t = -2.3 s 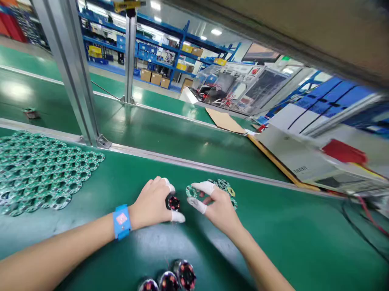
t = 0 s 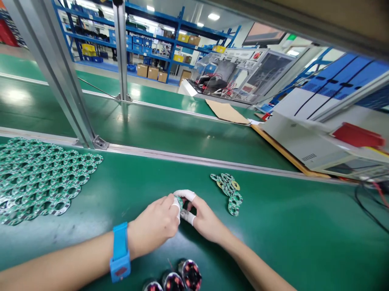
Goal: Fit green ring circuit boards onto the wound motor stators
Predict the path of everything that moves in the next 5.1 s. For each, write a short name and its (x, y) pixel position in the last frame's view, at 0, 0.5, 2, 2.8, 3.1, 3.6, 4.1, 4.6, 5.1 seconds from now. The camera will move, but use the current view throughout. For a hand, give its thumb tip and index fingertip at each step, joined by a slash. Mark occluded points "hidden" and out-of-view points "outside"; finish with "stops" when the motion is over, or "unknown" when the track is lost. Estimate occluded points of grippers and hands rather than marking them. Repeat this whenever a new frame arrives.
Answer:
wound motor stator: (181, 206) (156, 142) (62, 126) stops
green ring circuit board: (179, 202) (157, 139) (60, 122) stops
wound motor stator: (190, 274) (188, 262) (175, 201) (175, 203) (177, 204) (174, 202) (172, 202) (172, 202) (181, 203)
green ring circuit board: hidden hidden (215, 178) (197, 185) (183, 198) (190, 187) (176, 201) (175, 199) (180, 199)
left hand: (172, 217)/(174, 217) (157, 151)/(157, 150) (173, 208)/(176, 199) (166, 195)/(176, 185) (182, 199)/(173, 212) (178, 216)/(173, 198) (179, 212)/(171, 202) (177, 210)/(169, 202) (175, 212)/(175, 217)
right hand: (180, 211)/(173, 196) (200, 267)/(179, 273) (181, 226)/(177, 228) (199, 189)/(192, 174) (186, 209)/(182, 187) (189, 192)/(187, 184) (178, 207)/(174, 194) (177, 206)/(170, 194) (179, 209)/(173, 193)

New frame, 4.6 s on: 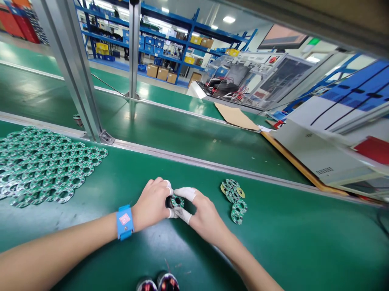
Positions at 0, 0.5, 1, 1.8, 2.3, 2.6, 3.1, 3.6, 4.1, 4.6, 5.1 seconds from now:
wound motor stator: (173, 203) (183, 205) (183, 204) (128, 133) stops
green ring circuit board: (177, 200) (182, 201) (184, 202) (128, 129) stops
wound motor stator: (168, 283) (168, 283) (173, 239) (178, 198) (176, 198) (176, 200) (174, 204) (177, 206) (175, 205) stops
green ring circuit board: hidden hidden hidden hidden hidden hidden (208, 194) (190, 198) (187, 198) (177, 203) (176, 203)
left hand: (178, 212)/(170, 203) (176, 214)/(175, 219) (174, 221)/(182, 211) (172, 216)/(180, 183) (173, 202)/(181, 196) (175, 208)/(181, 200) (168, 210)/(177, 208) (184, 196)/(181, 208) (180, 192)/(178, 205) (173, 216)/(167, 204) (176, 216)/(166, 205)
right hand: (178, 209)/(172, 195) (180, 211)/(175, 194) (194, 215)/(184, 214) (181, 207)/(183, 199) (178, 223)/(168, 218) (222, 179)/(221, 174) (209, 189)/(202, 183) (190, 201)/(187, 189) (185, 206)/(186, 188) (176, 211)/(174, 196) (178, 209)/(175, 194)

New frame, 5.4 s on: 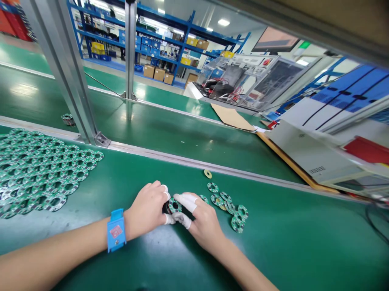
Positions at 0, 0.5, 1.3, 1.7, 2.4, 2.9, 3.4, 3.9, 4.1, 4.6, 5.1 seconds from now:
wound motor stator: (171, 209) (171, 211) (181, 212) (174, 214) (1, 105) stops
green ring circuit board: (174, 207) (175, 210) (179, 207) (175, 211) outside stops
wound motor stator: hidden hidden hidden hidden (171, 216) (167, 208) (168, 204) (167, 207) (167, 209) (164, 205) (164, 206)
green ring circuit board: (202, 200) (202, 200) (202, 200) (202, 200) (202, 200) (202, 200) (202, 201) (178, 202) (178, 205) (171, 205) (168, 205)
left hand: (174, 218)/(165, 208) (172, 218)/(165, 207) (171, 222)/(170, 222) (175, 214)/(180, 198) (154, 208)/(174, 183) (165, 215)/(174, 208) (155, 201)/(174, 187) (174, 199)/(168, 214) (175, 200)/(168, 215) (172, 218)/(161, 204) (168, 215)/(159, 204)
right hand: (175, 212)/(173, 197) (173, 212)/(171, 196) (176, 213)/(172, 198) (182, 242)/(176, 252) (175, 225)/(167, 208) (180, 230)/(164, 227) (200, 201)/(202, 198) (178, 211)/(180, 191) (178, 212)/(179, 194) (173, 210)/(170, 198) (175, 210)/(170, 196)

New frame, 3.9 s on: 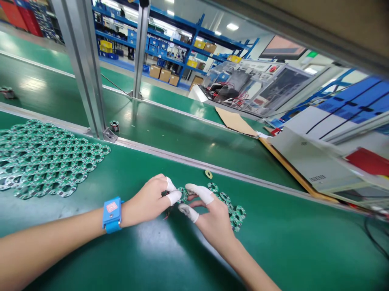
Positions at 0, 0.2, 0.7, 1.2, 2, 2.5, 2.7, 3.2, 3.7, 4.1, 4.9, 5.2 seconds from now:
wound motor stator: (171, 200) (171, 200) (167, 198) (168, 199) (177, 201) (169, 203) (172, 172) (34, 95) stops
green ring circuit board: (182, 195) (183, 197) (175, 197) (172, 197) (175, 197) (172, 201) (173, 170) (32, 90) stops
green ring circuit board: (213, 187) (213, 187) (213, 187) (213, 187) (213, 187) (213, 187) (213, 187) (213, 187) (213, 187) (213, 187) (184, 182) (184, 185)
left hand: (178, 193)/(171, 206) (178, 194)/(172, 207) (173, 212)/(163, 198) (170, 210)/(161, 199) (169, 208)/(167, 211) (171, 213)/(176, 201) (170, 177)/(170, 171) (161, 183)/(175, 163) (166, 199)/(179, 178) (164, 196)/(178, 187) (180, 185)/(176, 194) (179, 183)/(173, 193)
right hand: (181, 204)/(184, 186) (180, 205)/(182, 189) (176, 204)/(172, 193) (177, 205)/(172, 192) (174, 205)/(170, 191) (187, 224)/(181, 218) unknown

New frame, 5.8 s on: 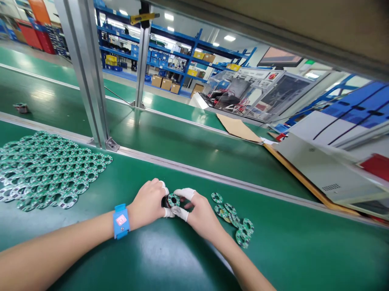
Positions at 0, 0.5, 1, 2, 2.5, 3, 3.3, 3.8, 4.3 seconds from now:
wound motor stator: (169, 202) (169, 202) (174, 205) (181, 218) (183, 197) (136, 135) stops
green ring circuit board: (173, 200) (173, 200) (174, 201) (176, 207) (182, 191) (136, 132) stops
wound motor stator: hidden hidden hidden hidden hidden (184, 226) (175, 204) stops
left hand: (173, 213)/(166, 201) (171, 212)/(165, 201) (170, 213)/(172, 196) (169, 213)/(176, 212) (174, 184)/(173, 178) (159, 186)/(167, 168) (172, 217)/(178, 188) (173, 212)/(182, 204) (169, 209)/(182, 203)

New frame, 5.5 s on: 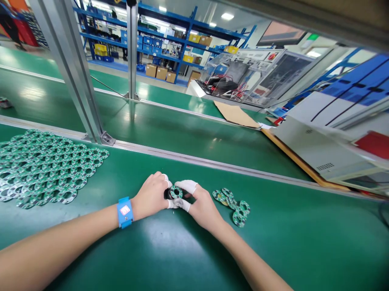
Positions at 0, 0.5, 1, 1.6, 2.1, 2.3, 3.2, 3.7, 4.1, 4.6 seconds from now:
wound motor stator: (171, 194) (172, 194) (185, 193) (184, 191) (144, 131) (109, 130) (109, 130) (109, 130) (109, 130) hidden
green ring circuit board: (176, 192) (175, 193) (181, 191) (182, 190) (144, 129) (99, 125) (99, 125) (99, 125) (99, 125) hidden
wound motor stator: hidden hidden hidden hidden (171, 250) (183, 194) (176, 188) (170, 178) (171, 183) (173, 192)
left hand: (179, 202)/(170, 194) (175, 202)/(169, 195) (170, 203)/(174, 204) (174, 204)/(175, 206) (148, 136)/(149, 129) (155, 160)/(159, 145) (173, 194)/(180, 185) (170, 188)/(174, 174) (170, 193)/(175, 179) (167, 201)/(179, 191)
right hand: (177, 199)/(173, 186) (176, 198)/(173, 185) (175, 200)/(171, 186) (190, 210)/(181, 207) (175, 250)/(169, 242) (184, 204)/(178, 190) (178, 211)/(173, 213) (127, 257)/(128, 216) (193, 241)/(179, 228) (227, 197)/(224, 194)

